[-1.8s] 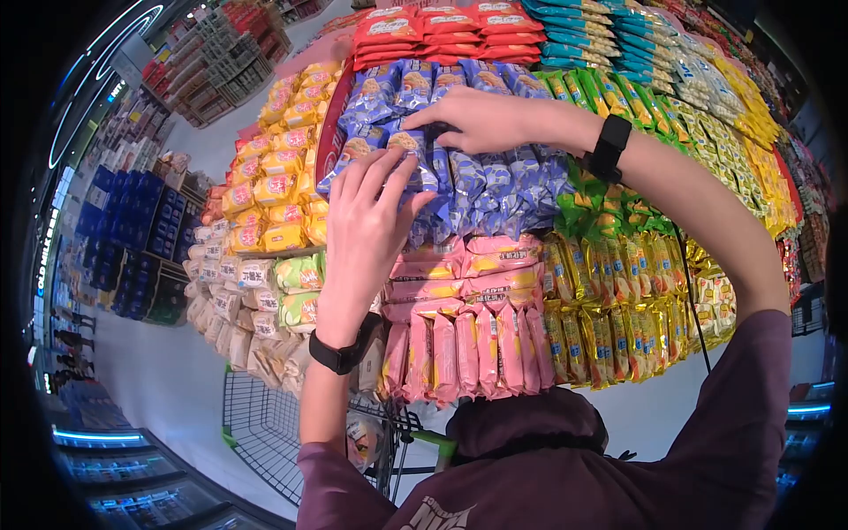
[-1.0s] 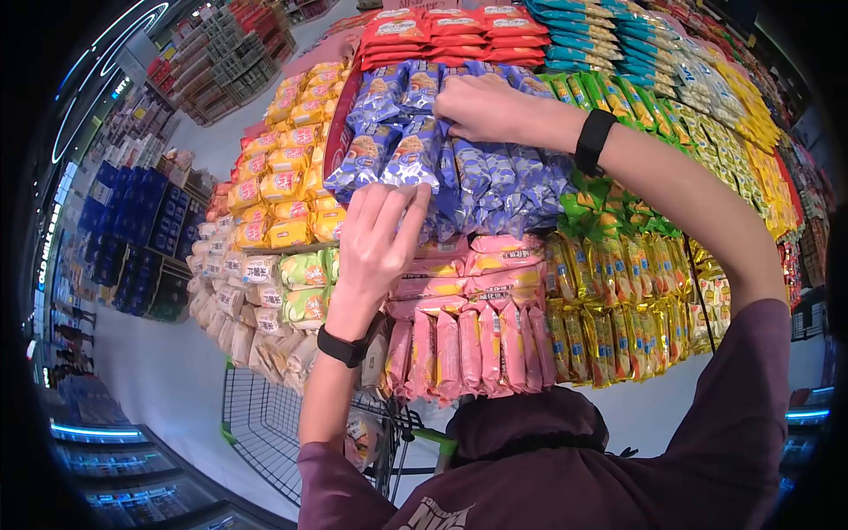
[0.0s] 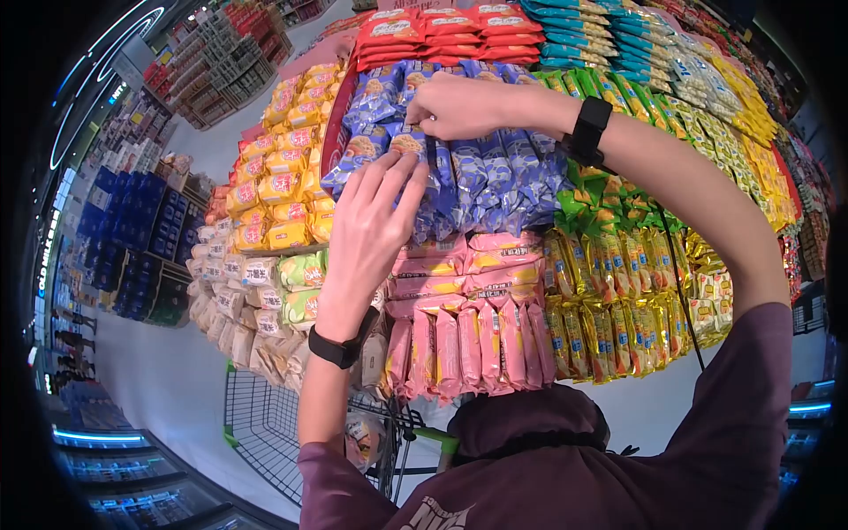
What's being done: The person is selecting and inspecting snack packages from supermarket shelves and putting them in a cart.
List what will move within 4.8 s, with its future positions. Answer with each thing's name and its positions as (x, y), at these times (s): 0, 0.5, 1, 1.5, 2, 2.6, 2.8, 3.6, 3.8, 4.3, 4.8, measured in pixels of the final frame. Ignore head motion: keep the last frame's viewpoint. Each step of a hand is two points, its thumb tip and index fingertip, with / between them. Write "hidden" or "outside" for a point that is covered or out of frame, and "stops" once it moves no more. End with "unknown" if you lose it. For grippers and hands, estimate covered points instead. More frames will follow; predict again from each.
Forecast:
left hand: (404, 193)/(421, 165) (417, 194)/(419, 155) (451, 216)/(419, 155) (588, 150)/(548, 108) (587, 140)/(540, 96) (522, 122)/(465, 97) (557, 141)/(523, 99) (613, 170)/(590, 137) (610, 195)/(601, 166) (613, 187)/(608, 175) (591, 181)/(595, 172)
right hand: (428, 120)/(411, 117) (435, 137)/(406, 135) (510, 85)/(469, 75) (520, 81)/(540, 88) (526, 85)/(520, 82) (493, 76)/(493, 74) (534, 86)/(533, 88) (556, 85)/(537, 75) (570, 120)/(559, 113) (555, 121)/(565, 114) (560, 116)/(560, 108)

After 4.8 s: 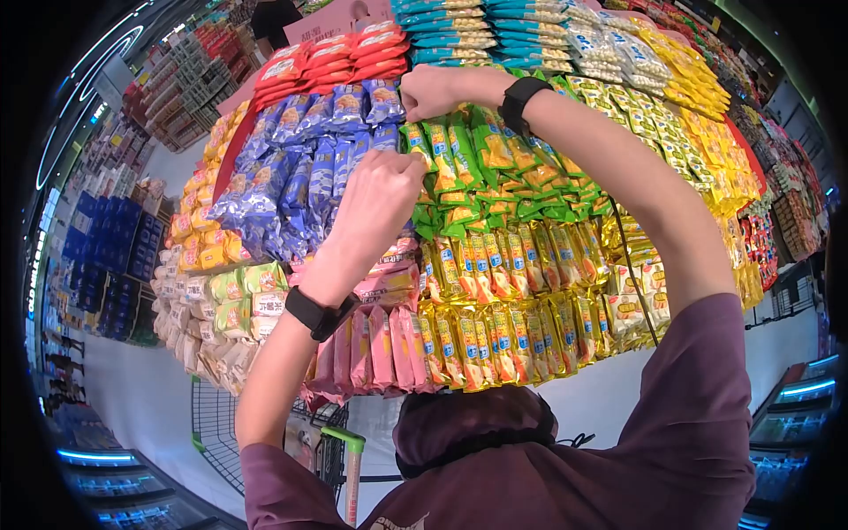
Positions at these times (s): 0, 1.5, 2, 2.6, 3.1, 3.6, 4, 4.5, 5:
white and yellow rice chip packet: hidden hidden hidden (266, 470) (293, 448) (309, 436) (295, 441) (264, 452) (328, 445)
left hand: (417, 181)/(418, 171) (381, 134)/(372, 116) unknown
right hand: (412, 121)/(416, 113) (372, 99)/(397, 100) unknown

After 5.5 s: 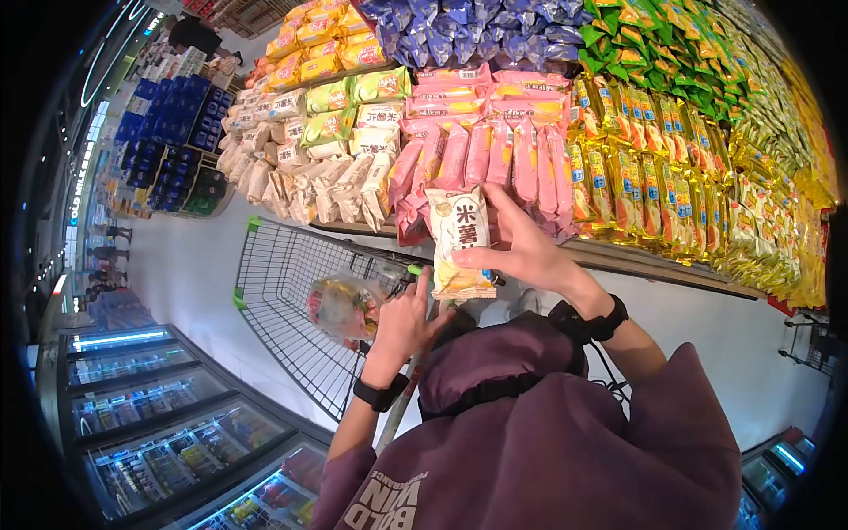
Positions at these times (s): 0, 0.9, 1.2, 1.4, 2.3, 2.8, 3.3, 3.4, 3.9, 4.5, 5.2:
white and yellow rice chip packet: (461, 242) (330, 246) (323, 242) (327, 232) (316, 157) (276, 181) (264, 196) stops
wire shopping cart with green trim: (331, 315) (296, 303) (284, 288) (276, 281) (248, 251) (233, 250) stops
left hand: (445, 311)/(424, 278) (372, 333)/(382, 287) (341, 325)/(354, 284) (326, 315)/(339, 273) (288, 291)/(301, 256) (243, 226)/(246, 199) (244, 211)/(252, 197) (241, 213)/(248, 198) (240, 225)/(239, 194) (251, 214)/(251, 192) (248, 217)/(247, 194)
right hand: (457, 259)/(465, 186) (307, 269)/(319, 207) (299, 260)/(317, 205) (298, 249)/(321, 196) (277, 165)/(310, 122) (245, 188)/(273, 147) (236, 189)/(259, 163) (233, 194)/(254, 164) (233, 212)/(247, 169) (240, 182)/(262, 178) (241, 176)/(255, 168)

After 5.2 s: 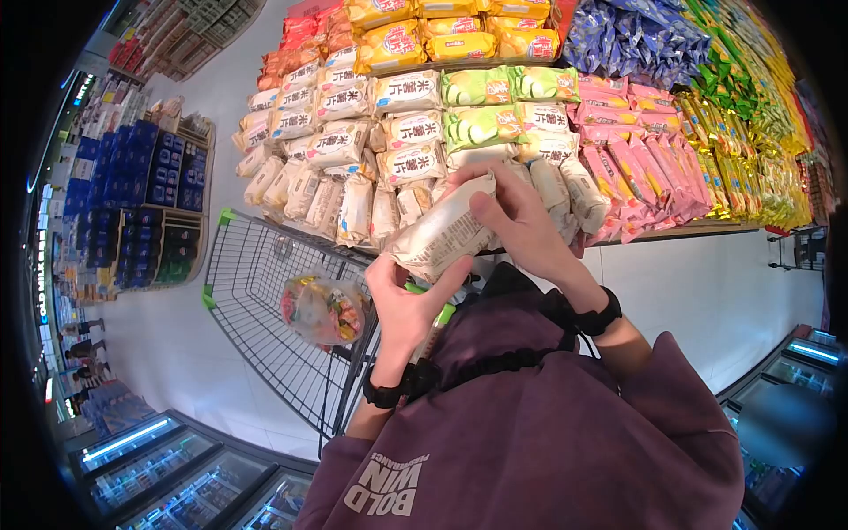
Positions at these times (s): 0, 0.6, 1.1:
left hand: (464, 265)/(439, 227) (460, 259)/(423, 206) (433, 236)/(406, 206)
right hand: (465, 197)/(455, 182) (475, 242)/(466, 182) (491, 197)/(487, 187)

